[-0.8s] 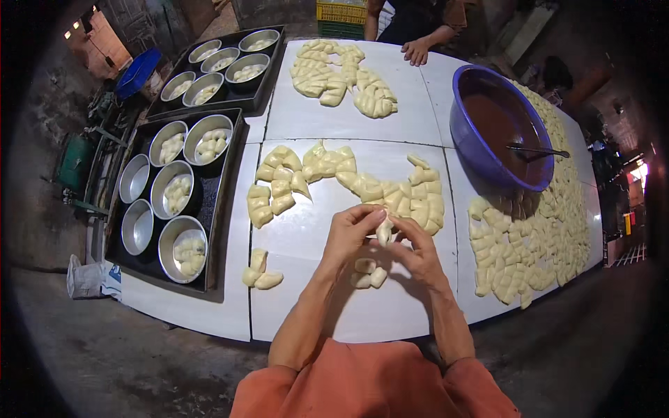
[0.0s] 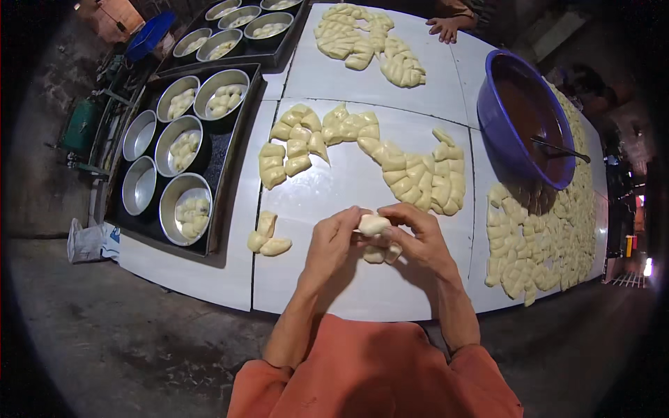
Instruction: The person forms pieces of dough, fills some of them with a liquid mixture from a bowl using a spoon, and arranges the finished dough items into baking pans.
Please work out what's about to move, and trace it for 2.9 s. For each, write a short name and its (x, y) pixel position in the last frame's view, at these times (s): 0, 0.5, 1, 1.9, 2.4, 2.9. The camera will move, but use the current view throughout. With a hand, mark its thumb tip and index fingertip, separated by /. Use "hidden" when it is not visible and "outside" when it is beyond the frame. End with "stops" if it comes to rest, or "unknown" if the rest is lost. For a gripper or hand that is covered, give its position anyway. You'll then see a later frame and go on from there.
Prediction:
pale dough piece: (373, 225) hidden hidden (388, 238) stops
pale dough piece: (256, 241) (252, 240) (288, 222) (471, 214) (528, 140) (526, 153)
left hand: (356, 212)/(364, 212) (268, 246)/(260, 237) (285, 238)/(276, 216) (474, 231)/(459, 188) (455, 205)/(452, 192) (477, 194)/(475, 188)
right hand: (384, 228)/(379, 215) (340, 236)/(337, 222) (314, 220)/(311, 215) (461, 215)/(461, 203) (522, 142)/(520, 142) (525, 140)/(520, 143)

